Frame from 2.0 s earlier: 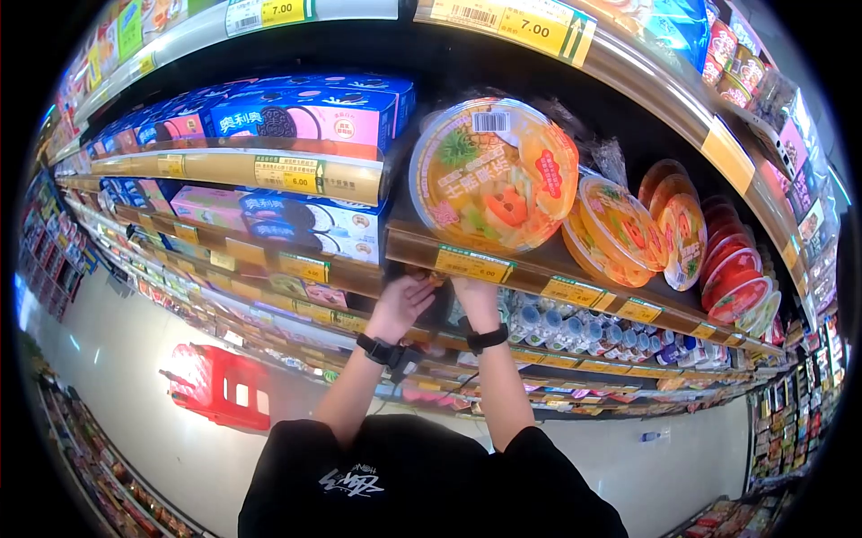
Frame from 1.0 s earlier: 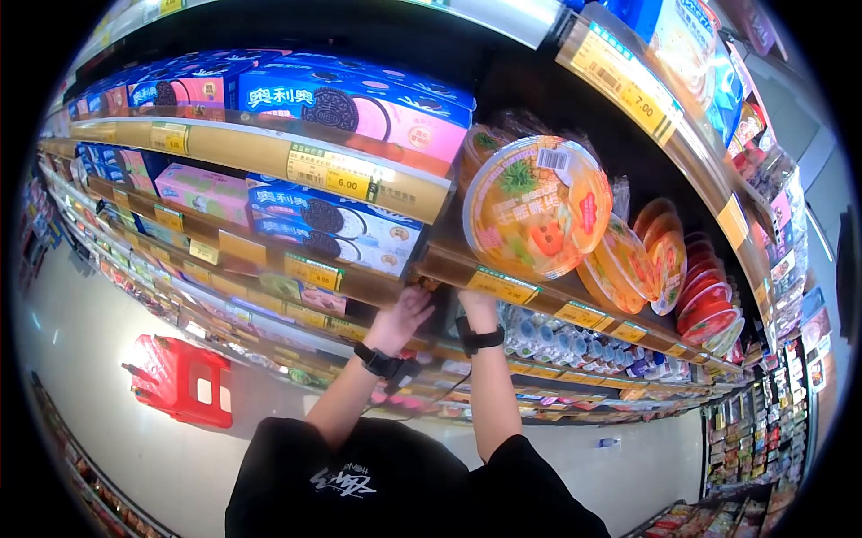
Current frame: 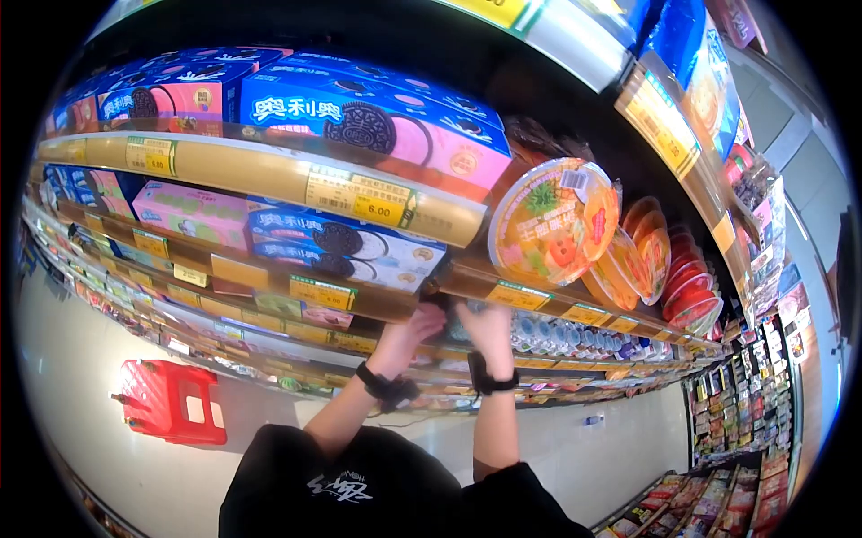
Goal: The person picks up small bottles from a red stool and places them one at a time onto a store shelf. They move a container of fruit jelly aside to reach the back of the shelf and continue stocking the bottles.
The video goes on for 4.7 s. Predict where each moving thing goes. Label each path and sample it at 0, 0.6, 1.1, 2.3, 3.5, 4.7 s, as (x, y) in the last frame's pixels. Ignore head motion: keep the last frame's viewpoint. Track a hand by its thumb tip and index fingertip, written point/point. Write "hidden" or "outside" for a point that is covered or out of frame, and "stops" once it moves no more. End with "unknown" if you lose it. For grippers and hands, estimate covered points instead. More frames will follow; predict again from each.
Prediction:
small green-yellow bottle with a silver cap: hidden hidden hidden (106, 433) (127, 366) (171, 526)
left hand: (422, 309)/(434, 303) (420, 371)/(426, 368) (339, 480)/(347, 475) (172, 521)/(176, 517) (144, 476)/(148, 472) (223, 476)/(226, 468)
right hand: (457, 297)/(468, 277) (481, 406)/(486, 394) (438, 483)/(438, 471) (205, 516)/(196, 501) (142, 366)/(141, 364) (212, 486)/(221, 479)

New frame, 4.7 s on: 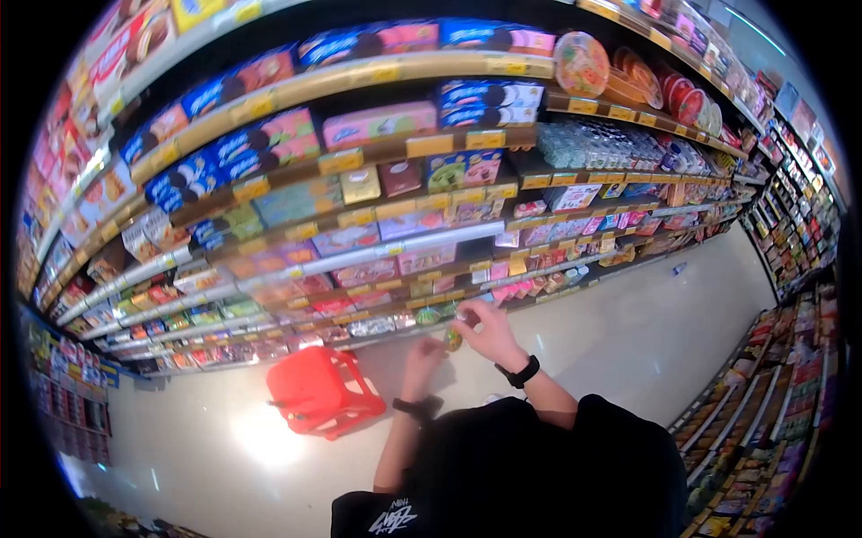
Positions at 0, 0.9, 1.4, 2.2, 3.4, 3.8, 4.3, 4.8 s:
small green-yellow bottle with a silver cap: (455, 335) (587, 244) (576, 143) hidden hidden hidden hidden hidden
left hand: (442, 346)/(441, 340) (554, 282)/(548, 269) (547, 187)/(536, 177) (519, 154)/(512, 154) (534, 210)/(532, 202) (512, 286)/(517, 288) (450, 476)/(452, 477) (432, 489)/(433, 486)
right hand: (455, 321)/(463, 306) (583, 250)/(590, 238) (562, 156)/(567, 143) (528, 123)/(529, 120) (570, 209)/(571, 201) (570, 267)/(570, 259) (545, 342)/(543, 333) (481, 391)/(475, 379)

